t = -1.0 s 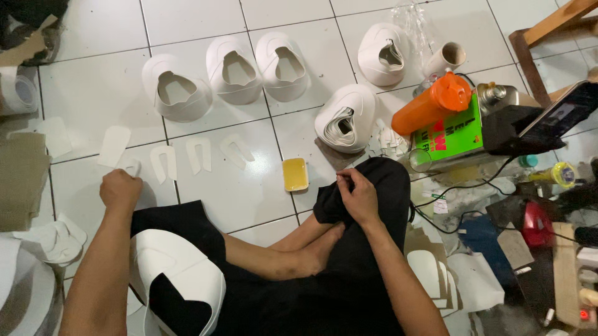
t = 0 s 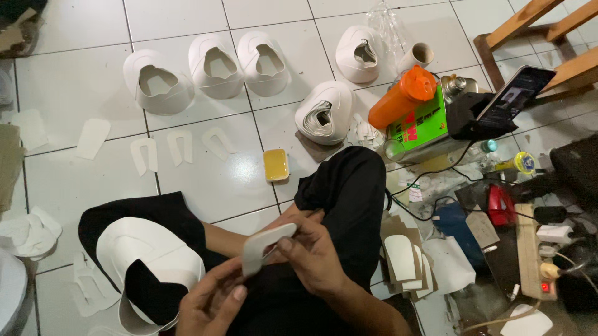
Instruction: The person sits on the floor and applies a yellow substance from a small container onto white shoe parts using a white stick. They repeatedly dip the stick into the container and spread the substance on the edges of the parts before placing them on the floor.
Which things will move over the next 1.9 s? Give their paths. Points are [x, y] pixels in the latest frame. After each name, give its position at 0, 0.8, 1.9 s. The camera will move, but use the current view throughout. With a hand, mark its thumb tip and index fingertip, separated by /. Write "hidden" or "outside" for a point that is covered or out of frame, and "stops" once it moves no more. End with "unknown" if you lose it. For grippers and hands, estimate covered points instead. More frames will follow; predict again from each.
white U-shaped shoe piece: [263, 245] [289, 278] [295, 274]
white shoe upper: [149, 269] [155, 268] [172, 273]
left hand: [244, 290]/[243, 260] [130, 240]/[99, 253] [152, 251]/[153, 247]
right hand: [280, 241]/[276, 238] [291, 271]/[289, 271] [299, 264]/[297, 263]

